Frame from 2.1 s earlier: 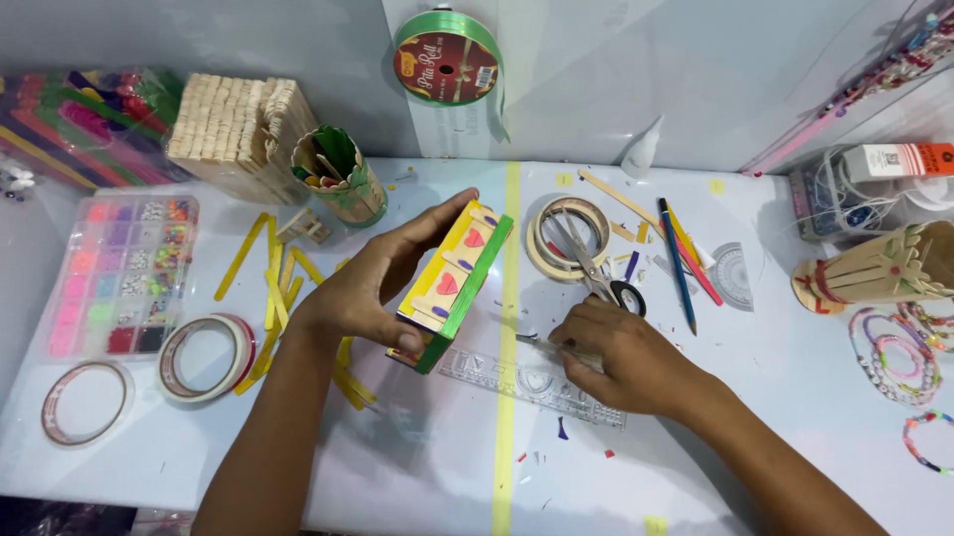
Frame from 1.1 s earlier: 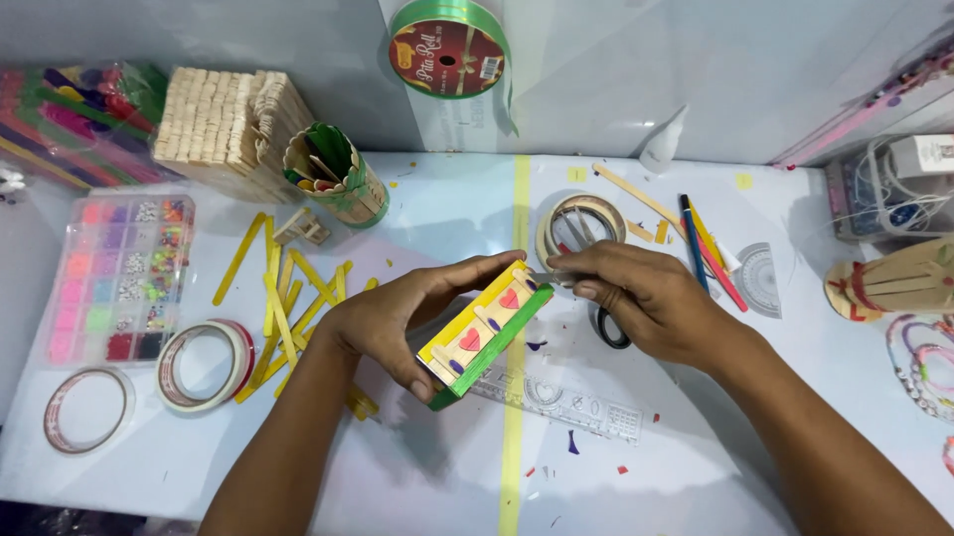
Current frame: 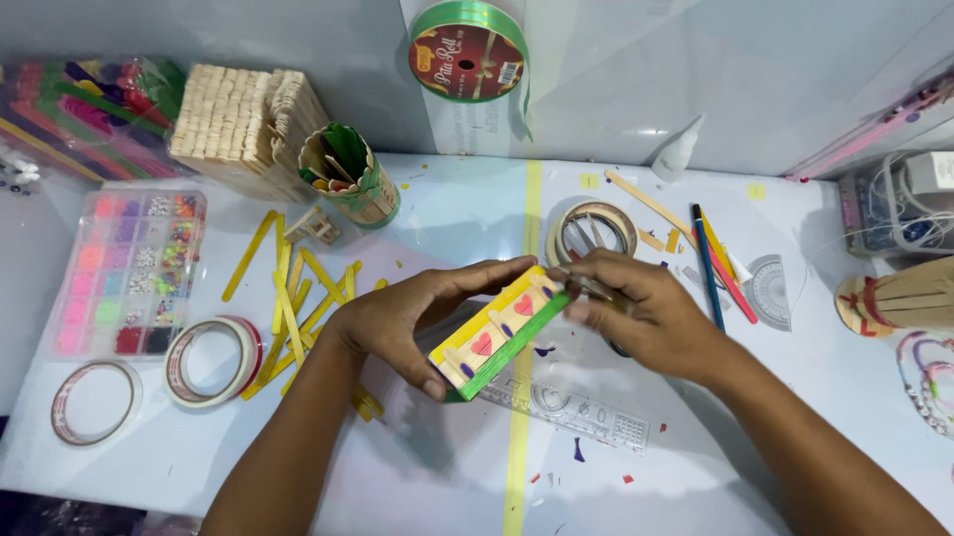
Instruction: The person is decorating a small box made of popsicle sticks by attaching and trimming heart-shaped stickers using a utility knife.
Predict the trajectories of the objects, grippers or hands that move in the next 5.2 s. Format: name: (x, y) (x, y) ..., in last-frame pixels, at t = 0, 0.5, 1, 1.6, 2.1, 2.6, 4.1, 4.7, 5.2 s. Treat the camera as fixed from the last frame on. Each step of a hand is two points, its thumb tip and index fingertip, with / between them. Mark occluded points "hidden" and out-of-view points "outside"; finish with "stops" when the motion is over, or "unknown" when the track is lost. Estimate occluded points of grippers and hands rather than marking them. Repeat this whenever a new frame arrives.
popsicle-stick box with hearts: (498, 332) (475, 315) (498, 327) (506, 266) (497, 274) (514, 294) (513, 303) stops
clear and yellow utility knife: (608, 298) (596, 321) (615, 315) (601, 312) (600, 342) (613, 382) (597, 416) stops
left hand: (438, 395)/(531, 265) (493, 367)/(499, 232) (496, 361)/(538, 305) (540, 362)/(461, 181) (545, 337)/(452, 195) (564, 368)/(476, 230) (555, 364)/(476, 241) (553, 374)/(495, 238) (558, 366)/(489, 238)
right hand: (567, 312)/(547, 275) (544, 321)/(547, 316) (556, 323)/(543, 277) (539, 324)/(540, 317) (567, 335)/(553, 305) (604, 354)/(574, 351) (577, 373)/(553, 389) (578, 380)/(554, 396) (580, 373)/(560, 392)

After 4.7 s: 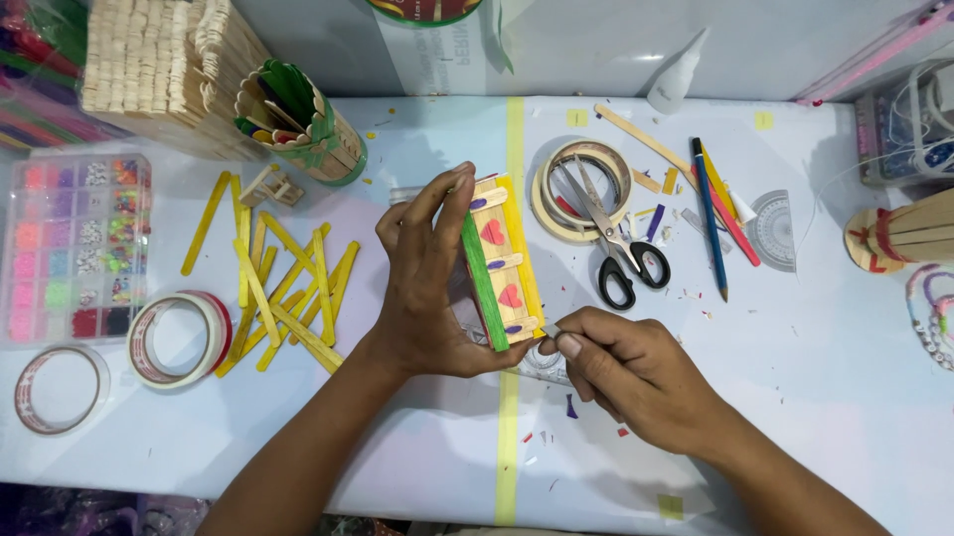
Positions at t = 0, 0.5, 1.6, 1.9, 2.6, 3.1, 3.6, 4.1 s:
popsicle-stick box with hearts: (499, 264) (499, 259) (480, 244) (469, 236) stops
clear and yellow utility knife: (593, 368) (594, 370) (612, 367) (617, 338) (590, 340) (578, 341) (570, 349) (565, 349)
left hand: (542, 336)/(466, 187) (546, 328)/(460, 188) (538, 310)/(426, 174) (532, 305)/(406, 172) (529, 299)/(404, 169) stops
right hand: (569, 341)/(544, 358) (571, 333)/(551, 353) (592, 339)/(556, 311) (604, 347)/(574, 273) (592, 342)/(565, 295) (581, 343)/(554, 300) (571, 351)/(552, 314) (568, 349)/(550, 315)

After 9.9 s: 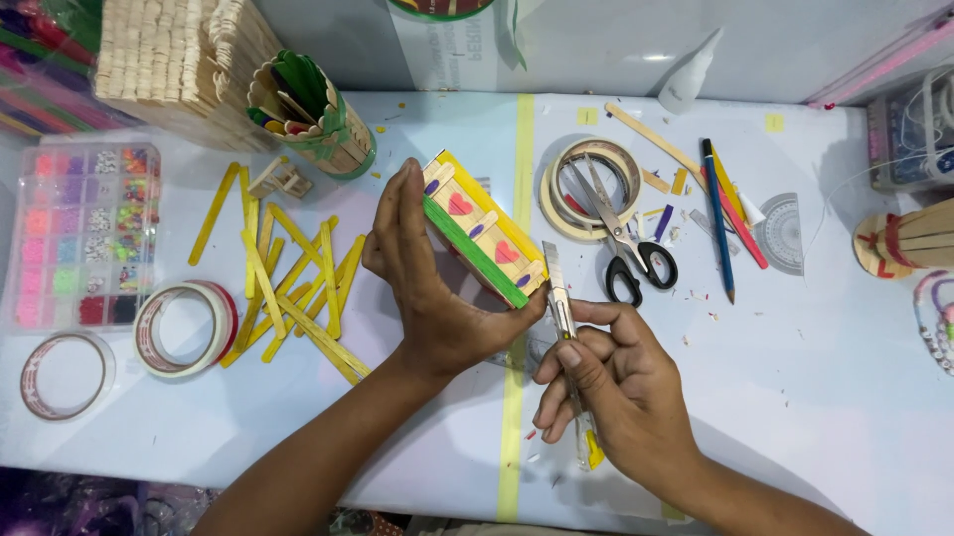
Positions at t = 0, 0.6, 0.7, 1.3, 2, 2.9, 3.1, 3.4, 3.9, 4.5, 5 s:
popsicle-stick box with hearts: (481, 232) (481, 231) (483, 231) (483, 232) (483, 232) (480, 231) (480, 232) (480, 231) (485, 234) (441, 216) (455, 249)
clear and yellow utility knife: (568, 353) (567, 350) (567, 350) (566, 350) (564, 349) (568, 355) (566, 354) (565, 352) (563, 350) (615, 319) (634, 313)
left hand: (546, 280)/(412, 181) (544, 280)/(413, 179) (546, 281)/(414, 181) (548, 283)/(412, 181) (546, 284)/(411, 183) (540, 279)/(410, 178) (541, 281)/(410, 181) (541, 279)/(407, 184) (552, 295)/(416, 189) (511, 266)/(355, 152) (536, 320)/(368, 171)
right hand: (569, 350)/(563, 318) (568, 345)/(561, 314) (567, 344)/(562, 315) (565, 344)/(562, 317) (562, 342)/(559, 315) (564, 349)/(557, 300) (562, 346)/(556, 301) (561, 344)/(553, 302) (562, 341)/(555, 304) (613, 324)/(615, 265) (636, 313)/(629, 275)

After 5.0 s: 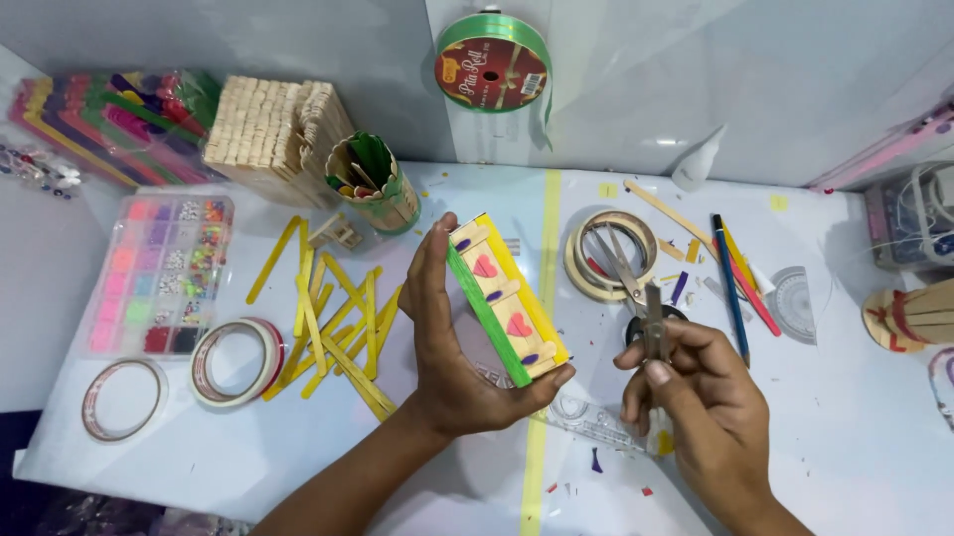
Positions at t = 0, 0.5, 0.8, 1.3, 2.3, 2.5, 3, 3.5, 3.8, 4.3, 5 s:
popsicle-stick box with hearts: (502, 301) (505, 306) (484, 302) (517, 316) (529, 314) (527, 313) (525, 310) stops
clear and yellow utility knife: (656, 368) (633, 392) (629, 397) (625, 411) (622, 418) stops
left hand: (568, 368)/(438, 234) (567, 356)/(434, 259) (552, 388)/(474, 340) (578, 356)/(454, 279) (583, 358)/(469, 268) (581, 359)/(467, 266) (578, 353)/(463, 266) (580, 354)/(466, 269) (582, 355)/(466, 269) (582, 347)/(460, 261) (583, 347)/(462, 258)
right hand: (658, 368)/(651, 333) (633, 385)/(617, 363) (631, 387)/(613, 355) (621, 381)/(608, 374) (607, 371)/(599, 374) (603, 370)/(594, 373) (600, 369)/(593, 377) (602, 367)/(594, 376) stops

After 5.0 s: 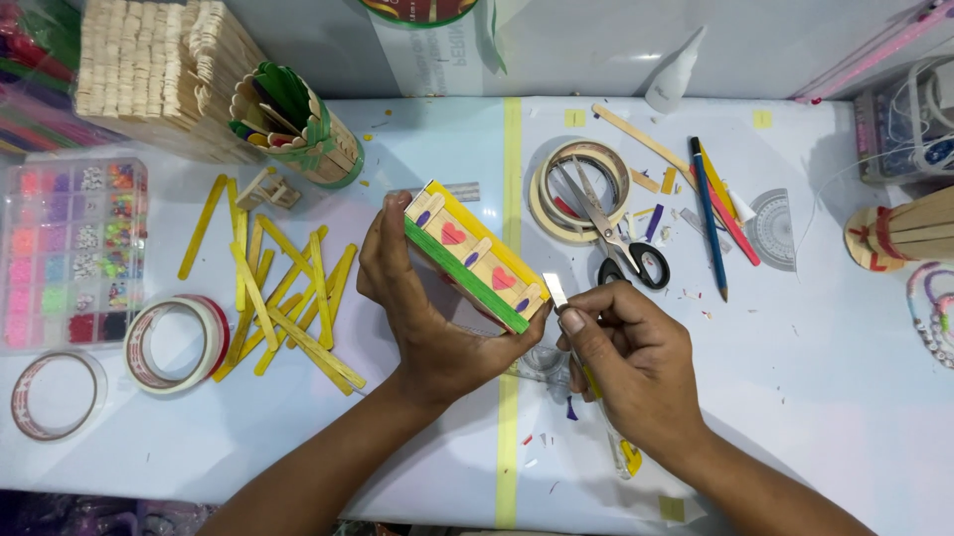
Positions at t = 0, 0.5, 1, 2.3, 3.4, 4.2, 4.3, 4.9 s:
right hand: (569, 317)/(565, 325) (572, 315)/(568, 323) (572, 313)/(567, 322) (572, 314)/(567, 322) (573, 313)/(569, 325) (566, 320)/(563, 299) (566, 321)/(569, 310) (566, 325)/(566, 314)

